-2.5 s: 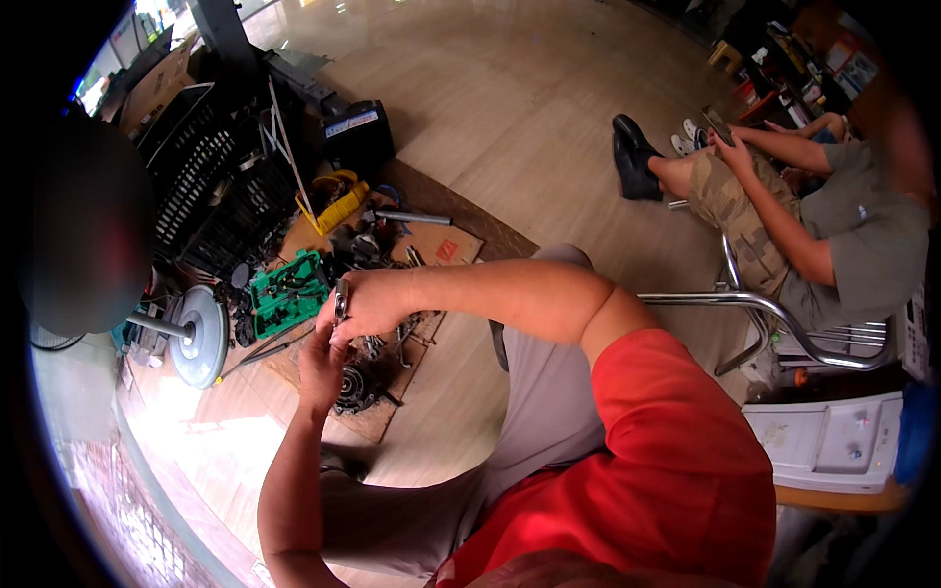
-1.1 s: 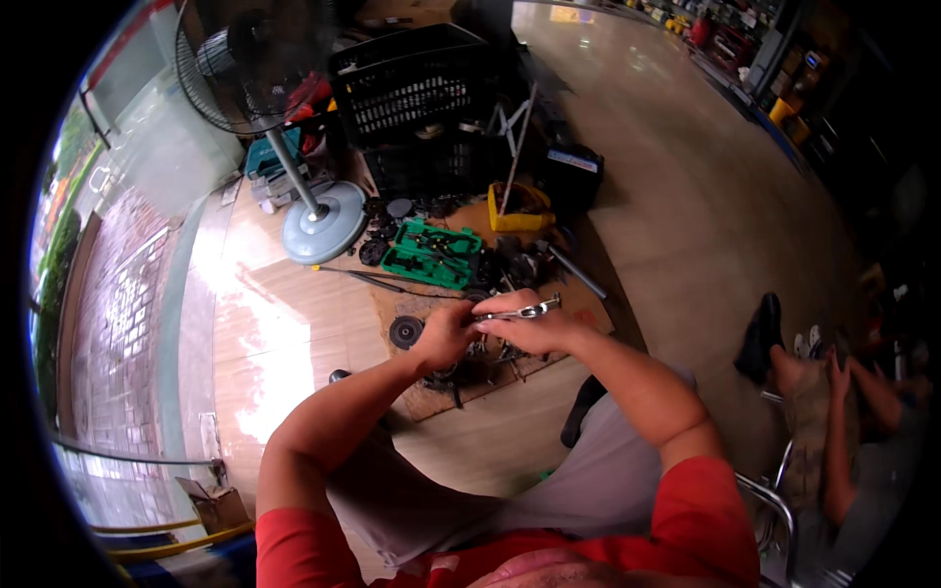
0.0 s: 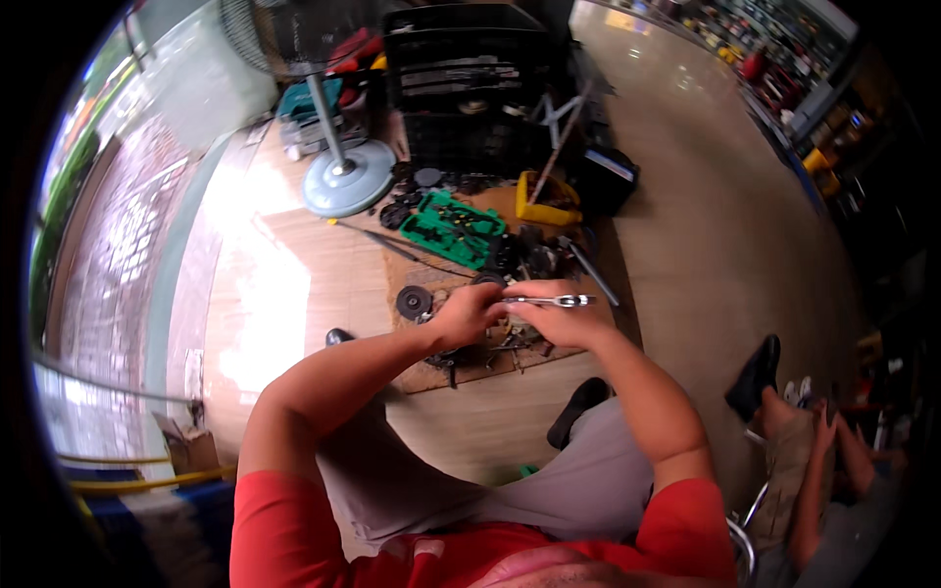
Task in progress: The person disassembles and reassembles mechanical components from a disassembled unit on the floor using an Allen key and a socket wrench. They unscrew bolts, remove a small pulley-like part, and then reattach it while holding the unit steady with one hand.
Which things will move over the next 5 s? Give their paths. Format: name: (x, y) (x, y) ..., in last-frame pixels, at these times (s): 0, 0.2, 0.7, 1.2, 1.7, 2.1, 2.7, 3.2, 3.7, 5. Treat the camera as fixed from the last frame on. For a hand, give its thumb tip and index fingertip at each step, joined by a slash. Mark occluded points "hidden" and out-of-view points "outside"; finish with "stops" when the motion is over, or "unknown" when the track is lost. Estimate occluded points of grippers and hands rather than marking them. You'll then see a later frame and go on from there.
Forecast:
L-shaped chrome socket wrench: (544, 301) (552, 295) (559, 276) (561, 277) (560, 285) (606, 226) (877, 123) (558, 263) (538, 254) (539, 282)
left hand: (505, 309)/(503, 301) (514, 308)/(507, 304) (514, 299)/(507, 298) (518, 300)/(512, 298) (517, 309)/(518, 297) (496, 301)/(496, 292) (491, 295)/(491, 282) (496, 307)/(495, 296) (498, 320)/(498, 310) (503, 327)/(500, 314)
right hand: (514, 307)/(510, 298) (519, 301)/(513, 296) (534, 276)/(524, 278) (537, 277)/(530, 281) (535, 277)/(527, 287) (574, 232)/(563, 216) (864, 136)/(866, 144) (563, 272)/(572, 277) (536, 264)/(544, 269) (545, 249)/(535, 281)

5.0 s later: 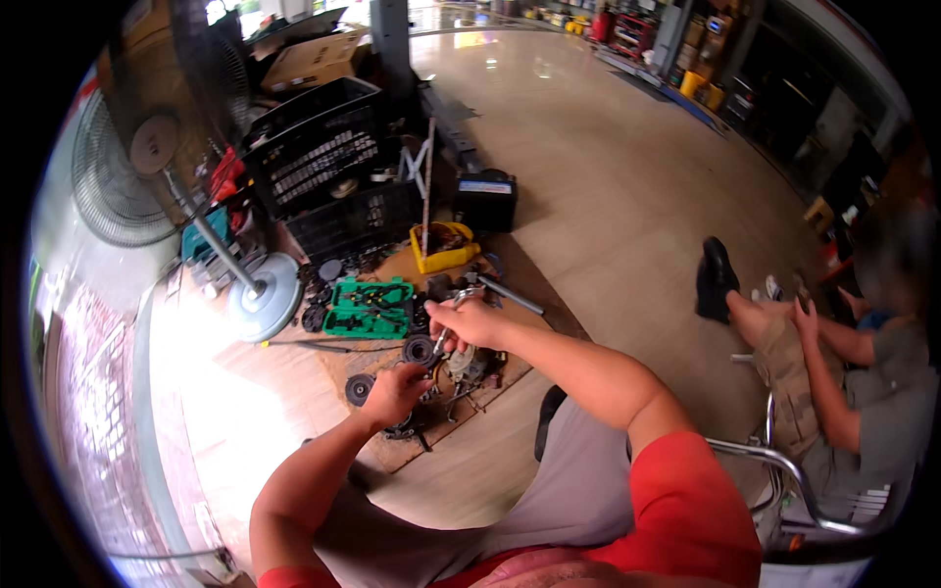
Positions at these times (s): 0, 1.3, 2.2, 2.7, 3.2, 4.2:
L-shaped chrome socket wrench: (443, 332) (455, 325) (459, 328) (461, 333) (460, 337) (459, 353)
left hand: (430, 384)/(425, 373) (439, 366)/(437, 362) stops
right hand: (430, 303)/(437, 333) (445, 308)/(444, 320) (440, 345)/(439, 345) (439, 356)/(439, 349) (438, 360)/(438, 352) (439, 368)/(433, 359)

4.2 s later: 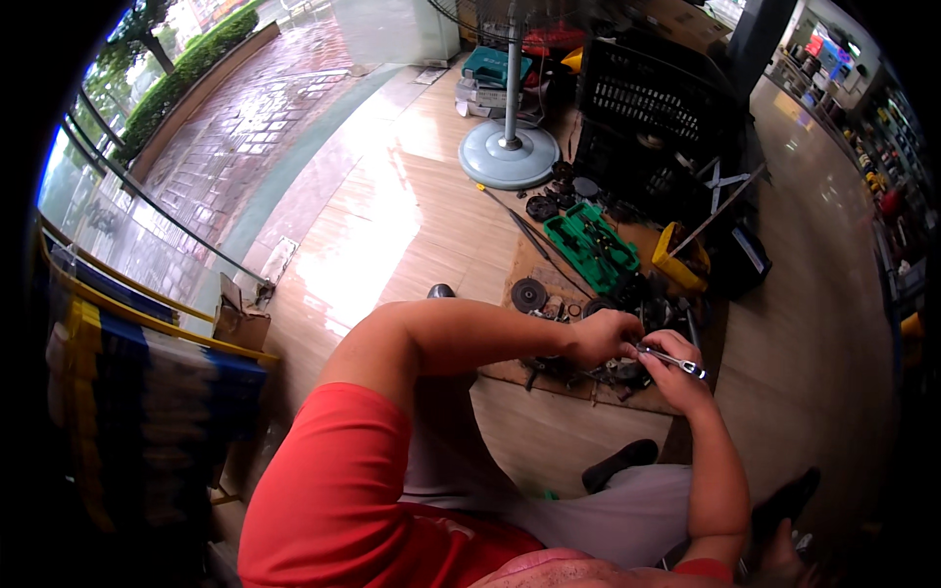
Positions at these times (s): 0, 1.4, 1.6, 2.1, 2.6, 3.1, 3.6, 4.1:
L-shaped chrome socket wrench: (666, 359) (669, 316) (668, 314) (628, 341) (616, 365) (583, 391) (592, 390) (585, 399)
left hand: (636, 356)/(639, 339) (624, 325)/(627, 317) (621, 319)/(622, 313) (607, 315)/(614, 309) (619, 340)/(632, 339) (608, 330)/(621, 325) (596, 317)/(610, 309) (604, 328)/(611, 315)
right hand: (647, 356)/(649, 345) (656, 343)/(670, 317) (669, 337)/(687, 306) (627, 366)/(627, 368) (602, 389)/(608, 394) (569, 410)/(573, 416) (577, 404)/(585, 407) (636, 388)/(644, 389)

